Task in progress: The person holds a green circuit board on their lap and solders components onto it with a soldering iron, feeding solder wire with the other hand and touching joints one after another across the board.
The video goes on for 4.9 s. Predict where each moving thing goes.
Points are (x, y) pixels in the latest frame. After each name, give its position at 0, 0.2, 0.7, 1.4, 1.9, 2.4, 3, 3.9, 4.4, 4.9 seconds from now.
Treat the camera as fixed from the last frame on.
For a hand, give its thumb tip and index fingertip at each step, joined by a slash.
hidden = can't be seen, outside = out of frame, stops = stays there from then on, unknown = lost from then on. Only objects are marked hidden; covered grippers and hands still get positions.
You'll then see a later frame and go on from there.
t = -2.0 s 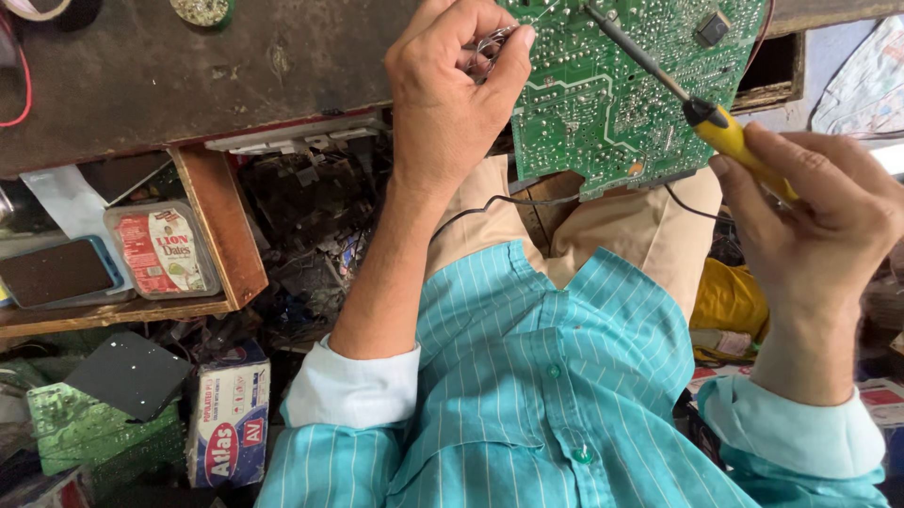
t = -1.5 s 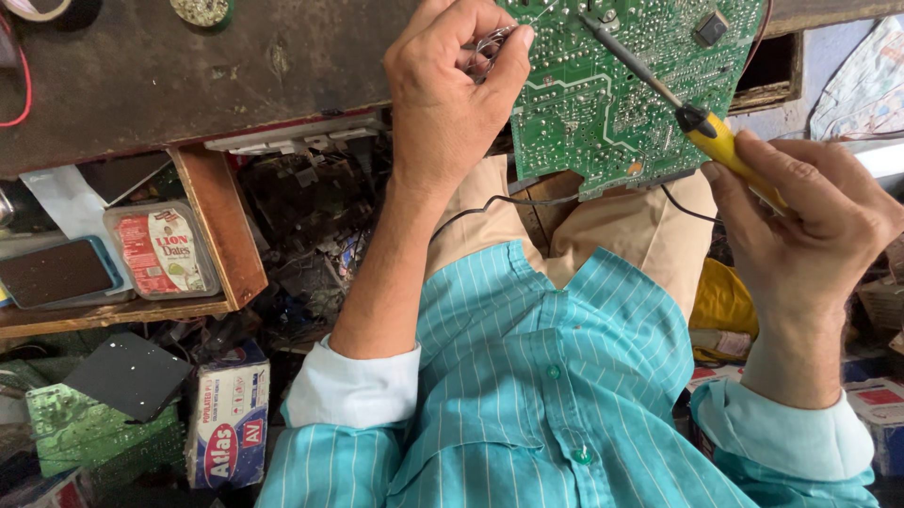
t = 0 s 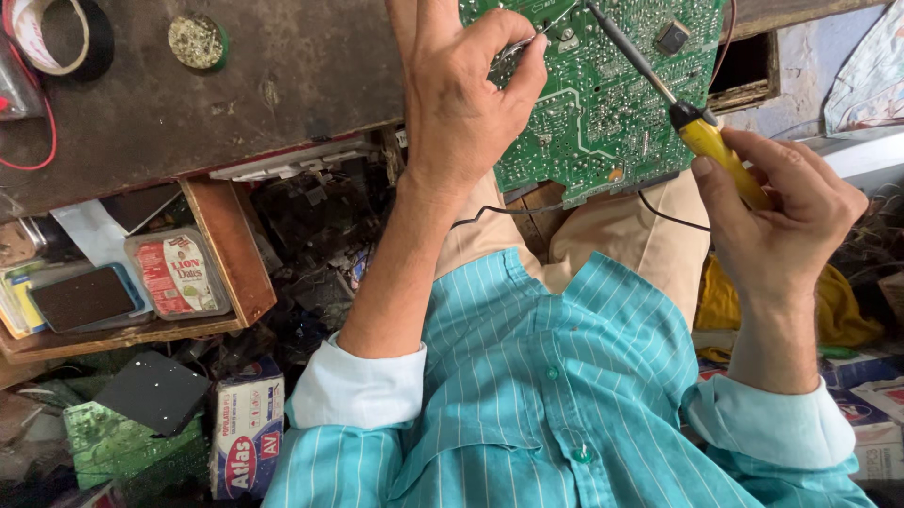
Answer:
yellow-handled soldering iron: (695, 128) (693, 123) (688, 123) (703, 123) (689, 123) (689, 125) (681, 129) (733, 104) (697, 107) (688, 108)
coil of solder wire: (511, 52) (512, 49) (513, 51) (510, 51) (513, 53) (512, 52) (513, 50) (500, 28) (512, 29) (512, 35)
left hand: (543, 36)/(520, 39) (541, 33)/(520, 38) (541, 36)/(522, 37) (539, 36)/(518, 42) (542, 35)/(522, 38) (540, 34)/(521, 40) (541, 36)/(522, 38) (531, 13)/(511, 20) (545, 12)/(524, 15) (547, 12)/(522, 18)
right hand: (705, 160)/(732, 139) (707, 158)/(729, 135) (700, 156)/(726, 132) (711, 157)/(738, 133) (696, 156)/(725, 132) (698, 158)/(724, 138) (690, 159)/(717, 133) (743, 150)/(769, 122) (710, 141)/(734, 119) (700, 140)/(723, 112)

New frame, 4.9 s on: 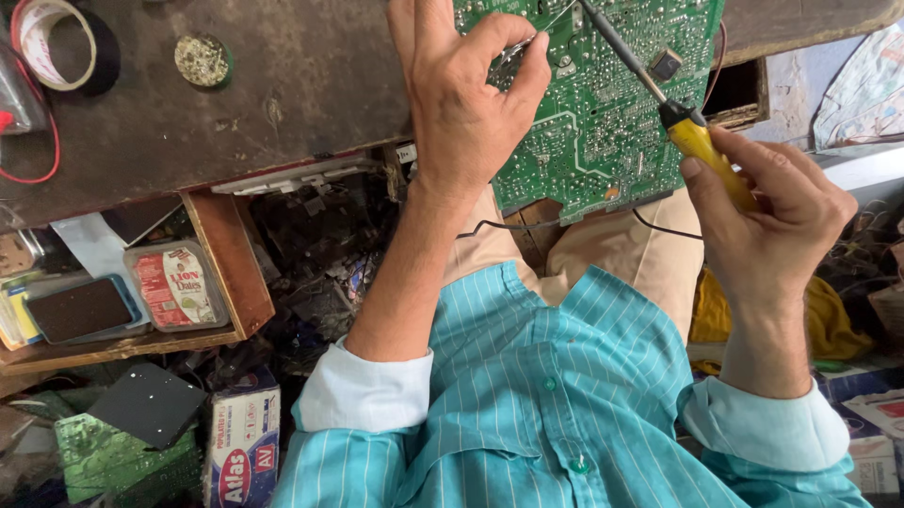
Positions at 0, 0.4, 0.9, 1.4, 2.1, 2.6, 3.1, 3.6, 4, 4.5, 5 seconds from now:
yellow-handled soldering iron: (682, 127) (681, 128) (696, 123) (681, 127) (682, 126) (682, 125) (683, 127) (713, 110) (763, 90) (698, 175) (698, 169)
coil of solder wire: (511, 56) (505, 52) (510, 58) (512, 56) (511, 53) (513, 51) (503, 47) (462, 74) (469, 107) (505, 99) (521, 78)
left hand: (545, 35)/(522, 41) (538, 35)/(519, 36) (540, 42)/(519, 42) (541, 41)/(521, 39) (546, 32)/(524, 35) (546, 30)/(526, 33) (535, 29)/(515, 42) (494, 43)/(477, 48) (503, 88)/(485, 87) (537, 91)/(520, 89) (549, 62)/(523, 66)
right hand: (694, 159)/(716, 132) (693, 160)/(715, 133) (701, 156)/(728, 133) (689, 156)/(716, 131) (692, 157)/(718, 126) (695, 157)/(719, 132) (692, 157)/(719, 130) (731, 146)/(755, 112) (788, 161)/(814, 121) (707, 206)/(734, 188) (706, 202)/(731, 182)

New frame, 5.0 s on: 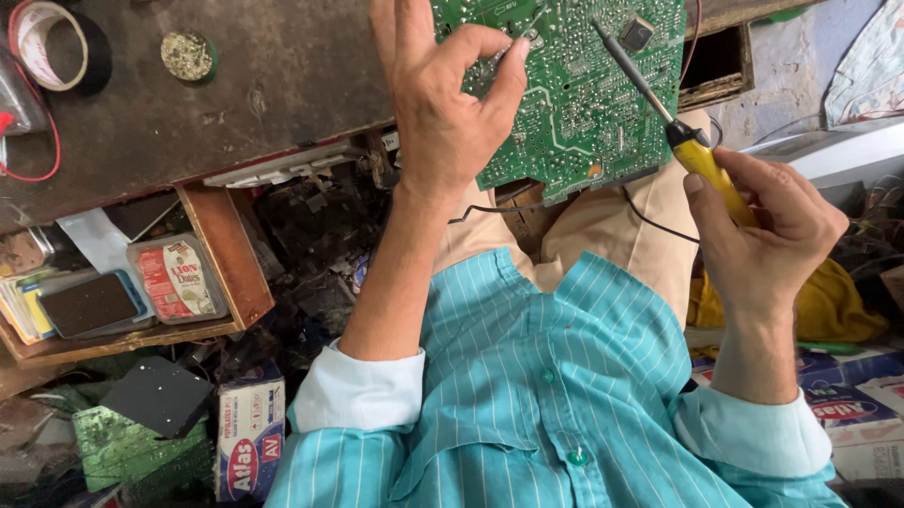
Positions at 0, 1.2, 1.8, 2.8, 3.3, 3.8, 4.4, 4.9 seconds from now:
yellow-handled soldering iron: (688, 147) (689, 95) (719, 115) (711, 149) (688, 136) (640, 164) (656, 179) (644, 186)
coil of solder wire: (500, 59) (569, 176) (562, 198) (400, 72) (420, 77) (434, 124) stops
large green circuit board: (565, 79) (565, 79) (565, 79) (561, 80) (581, 76) (587, 79) (583, 93) (583, 99)
left hand: (528, 42)/(502, 47) (603, 190)/(597, 172) (607, 209)/(596, 186) (431, 41)/(415, 49) (452, 48)/(436, 51) (464, 103)/(455, 110) (453, 108)/(448, 114) (457, 112)/(450, 119)
right hand: (698, 180)/(722, 159) (623, 168)/(655, 120) (633, 190)/(670, 136) (699, 180)/(738, 163) (693, 167)/(722, 145) (648, 188)/(673, 171) (662, 205)/(685, 190) (650, 211)/(673, 194)

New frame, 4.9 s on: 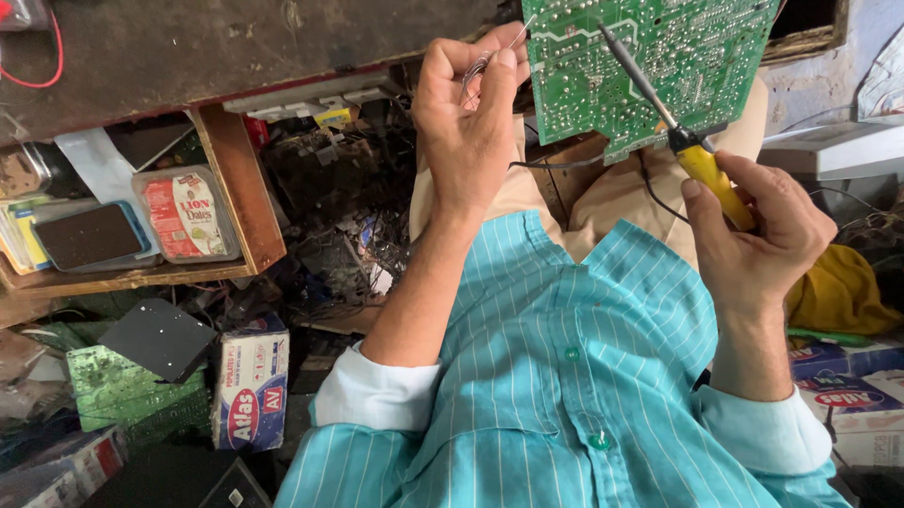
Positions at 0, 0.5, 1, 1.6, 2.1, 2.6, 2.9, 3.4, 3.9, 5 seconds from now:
yellow-handled soldering iron: (692, 154) (685, 154) (758, 130) (776, 101) (799, 100) (681, 144) (677, 151) (675, 151) (662, 136) (655, 128)
coil of solder wire: (476, 72) (484, 88) (495, 106) (474, 95) (466, 93) (481, 101) (486, 100) (486, 90) (492, 81) (491, 79)
large green circuit board: (643, 51) (645, 52) (645, 53) (632, 47) (625, 45) (638, 44) stops
left hand: (505, 54)/(496, 62) (512, 72)/(503, 80) (523, 97)/(514, 104) (502, 87)/(493, 95) (495, 75)/(487, 87) (511, 82)/(499, 94) (518, 81)/(509, 85) (518, 73)/(511, 79) (520, 65)/(507, 73) (521, 61)/(508, 70)
right hand: (695, 181)/(724, 163) (692, 180)/(718, 164) (752, 156)/(777, 138) (761, 111)/(769, 101) (768, 120)/(784, 110) (695, 172)/(717, 152) (694, 177)/(717, 157) (689, 178)/(710, 155) (673, 165)/(694, 147) (662, 152)/(677, 132)

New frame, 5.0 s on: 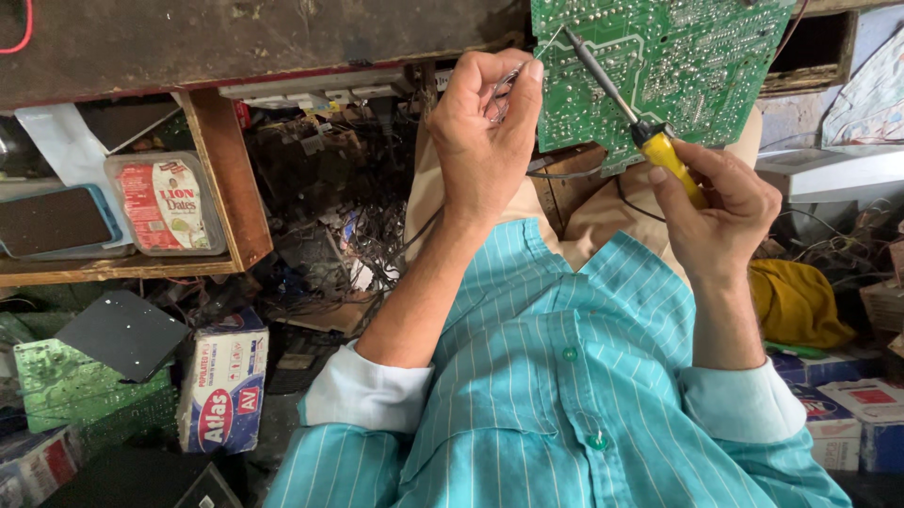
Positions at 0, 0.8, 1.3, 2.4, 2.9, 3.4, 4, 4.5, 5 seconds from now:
yellow-handled soldering iron: (654, 144) (652, 143) (671, 151) (660, 147) (662, 147) (662, 146) (717, 144) (675, 149) (669, 147)
coil of solder wire: (503, 85) (504, 86) (494, 95) (509, 103) (513, 95) (512, 95) (515, 97) (522, 93) (522, 93)
left hand: (534, 69)/(520, 77) (534, 69)/(520, 77) (526, 71)/(517, 78) (543, 74)/(529, 69) (549, 68)/(533, 74) (544, 71)/(531, 74) (548, 69)/(532, 74) stops
right hand: (660, 168)/(675, 149) (658, 169)/(674, 147) (670, 174)/(690, 159) (666, 177)/(689, 158) (668, 175)/(690, 156) (669, 175)/(691, 156) (717, 172)/(742, 153) (682, 177)/(703, 160) (678, 180)/(699, 159)

